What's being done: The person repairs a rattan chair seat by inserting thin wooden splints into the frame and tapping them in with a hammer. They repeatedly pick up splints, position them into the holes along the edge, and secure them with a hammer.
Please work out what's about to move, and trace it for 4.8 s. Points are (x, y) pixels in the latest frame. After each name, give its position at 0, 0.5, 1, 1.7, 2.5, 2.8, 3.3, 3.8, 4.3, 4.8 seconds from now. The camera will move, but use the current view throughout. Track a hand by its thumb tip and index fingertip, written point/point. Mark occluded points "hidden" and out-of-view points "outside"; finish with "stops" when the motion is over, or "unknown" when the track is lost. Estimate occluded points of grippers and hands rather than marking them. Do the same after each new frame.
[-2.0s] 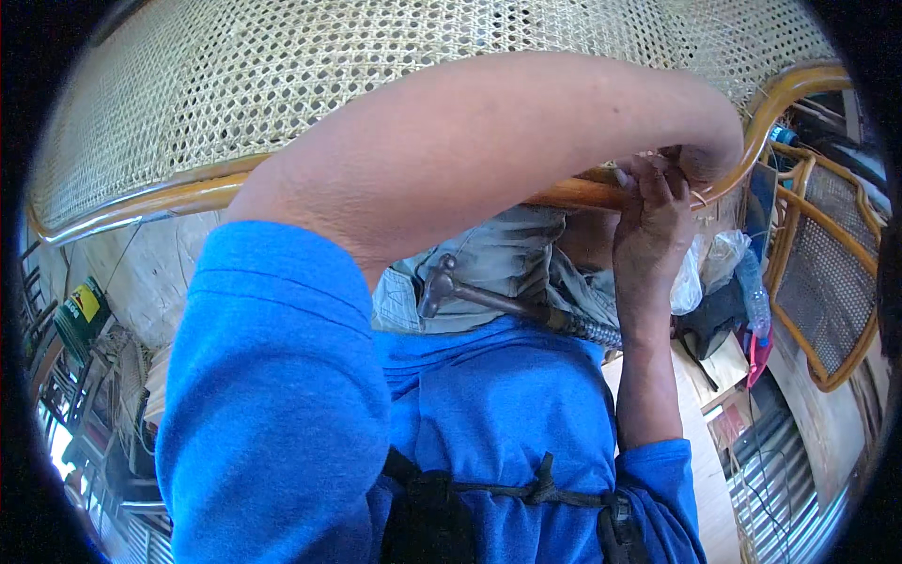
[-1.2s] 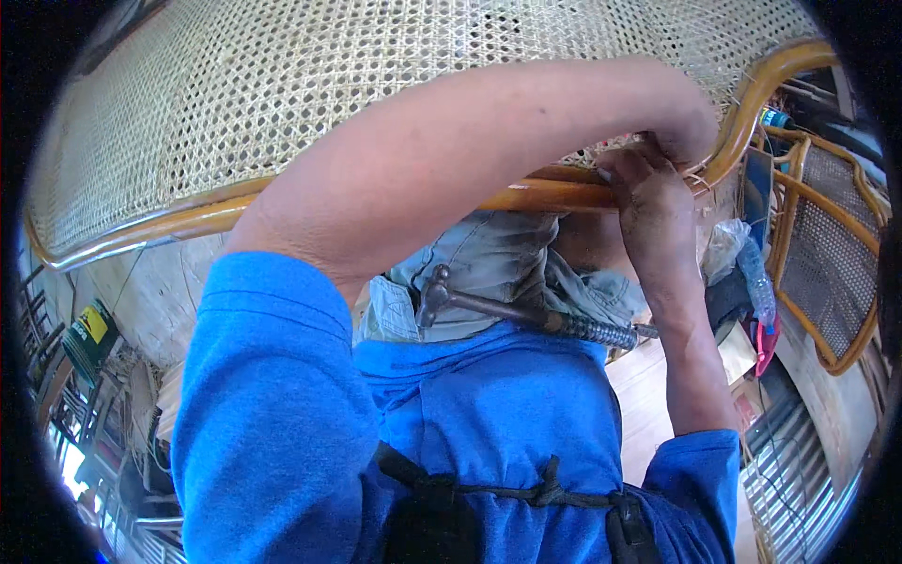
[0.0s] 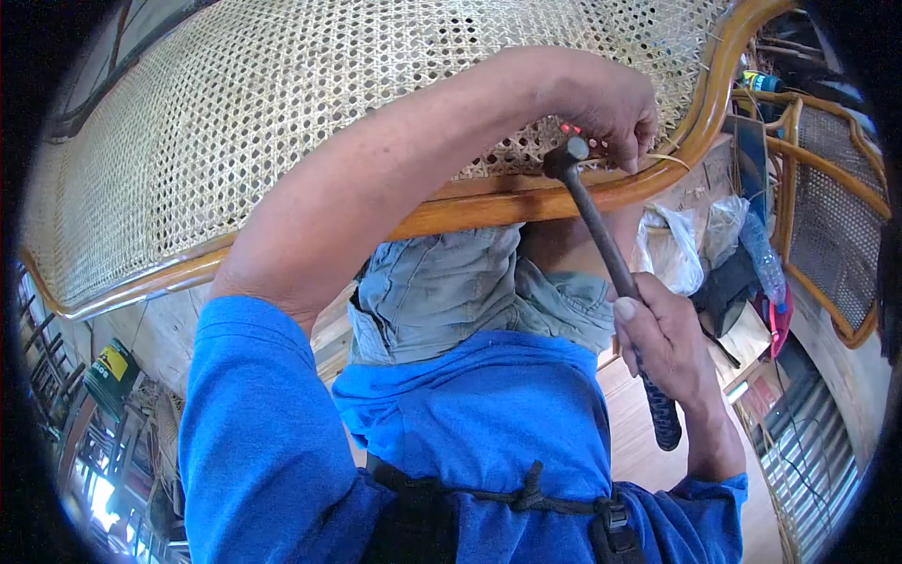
ball-peen hammer with black wrapped grip: (615, 268) (650, 258) (654, 250) (700, 266) (613, 252) (571, 272) (522, 307) stops
left hand: (631, 178)/(624, 163) (632, 176)/(623, 160) (629, 170)/(625, 155) (634, 175)/(625, 161) (638, 176)/(624, 164) (627, 88)/(613, 77) (587, 231)/(592, 176) (597, 220)/(611, 210) (540, 141)/(618, 191) (622, 237)/(624, 256)
right hand: (621, 308)/(619, 308) (630, 301)/(641, 287) (638, 296)/(640, 281) (629, 316)/(643, 280) (597, 292)/(607, 280) (568, 311)/(582, 297) (628, 219)/(619, 199) (606, 225)/(598, 215) (586, 241)/(598, 215) (642, 254)/(645, 245)

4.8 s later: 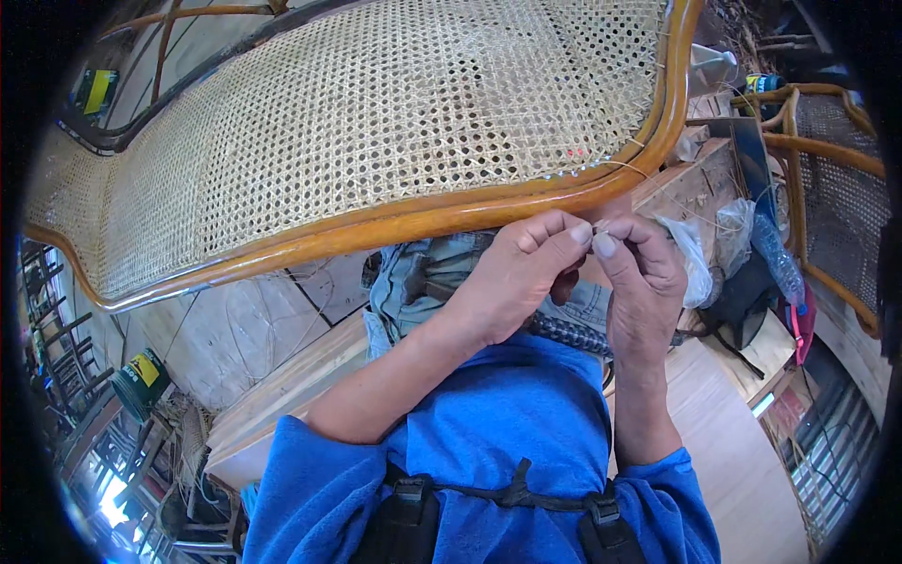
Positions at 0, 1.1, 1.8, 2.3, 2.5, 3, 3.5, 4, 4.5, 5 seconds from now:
thin pale rattan strip: (623, 165) (673, 136) (654, 131) (654, 154) (648, 157) (640, 167) hidden hidden hidden hidden
left hand: (583, 226)/(593, 247) (598, 156)/(576, 139) (606, 161)/(589, 144) (617, 170)/(598, 149) (607, 163)/(612, 153) (625, 164)/(628, 164) (642, 186)/(653, 176) (638, 185)/(656, 182) (643, 183)/(661, 181) (645, 165)/(654, 154)
right hand: (603, 239)/(605, 230) (564, 182)/(557, 167) (568, 181)/(560, 165) (569, 190)/(555, 164) (556, 181)/(552, 162) (566, 188)/(551, 162) (588, 198)/(576, 173) (592, 205)/(586, 175) (584, 199)/(578, 178) (568, 166)/(564, 158)

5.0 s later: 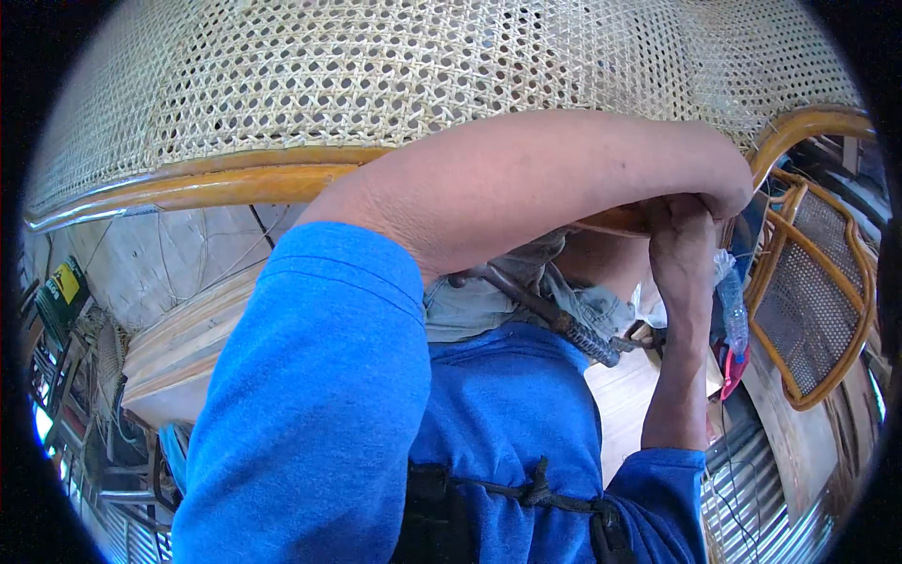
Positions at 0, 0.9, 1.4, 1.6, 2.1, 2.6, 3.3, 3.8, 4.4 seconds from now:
ball-peen hammer with black wrapped grip: (537, 306) (537, 306) (537, 306) (537, 306) (537, 306) (519, 313) (569, 318) (580, 331) (653, 304)
thin pale rattan strip: hidden (625, 210) (612, 222) (610, 226) (653, 210) (691, 227) (703, 218) (701, 215) (720, 208)
left hand: (703, 219)/(706, 208) (600, 204)/(613, 196) (585, 207)/(607, 202) (578, 207)/(595, 202) (599, 200)/(605, 193) (659, 212)/(644, 186) (663, 211)/(649, 200) (646, 217)/(639, 206) (667, 192)/(653, 184)
right hand: (653, 193)/(646, 180) (655, 244)/(664, 222) (639, 283)/(643, 250) (637, 289)/(642, 255) (692, 223)/(707, 196) (529, 344)/(535, 306) (569, 352)/(573, 328) (579, 368)/(579, 344) (640, 336)/(637, 322)

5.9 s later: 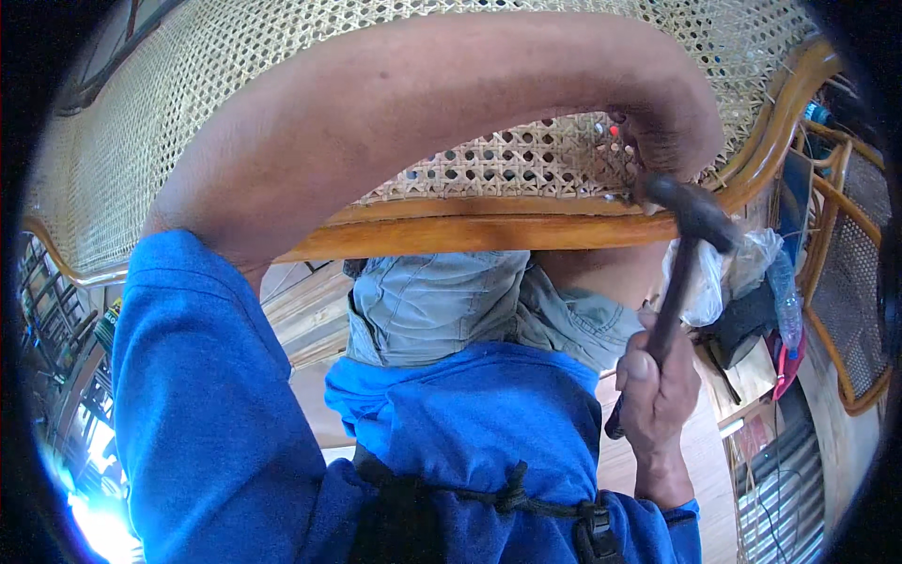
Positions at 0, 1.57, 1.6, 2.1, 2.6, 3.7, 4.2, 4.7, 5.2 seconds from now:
ball-peen hammer with black wrapped grip: (672, 303) (513, 322) stops
thin pale rattan strip: (722, 183) (727, 257) (727, 257) (727, 257) (727, 257) (727, 257) (754, 226) (755, 202) (761, 191)
clear whitish plastic bag: (699, 285) (695, 273) (696, 272) (689, 263) (711, 303) stops
left hand: (670, 191)/(660, 180) (607, 310)/(611, 306) (606, 307)/(609, 304) (597, 293)/(604, 290) (680, 325)/(677, 316) (682, 260)/(676, 235) (679, 194)/(660, 181) (667, 162)/(666, 154) (675, 177)/(672, 158)
right hand: (626, 354)/(640, 316) (675, 305)/(676, 300) (682, 300)/(683, 295) (663, 265)/(667, 254) (700, 323)/(698, 318) (684, 309)/(677, 304) (642, 225)/(640, 217) (639, 195)/(636, 174) (629, 195)/(632, 176)

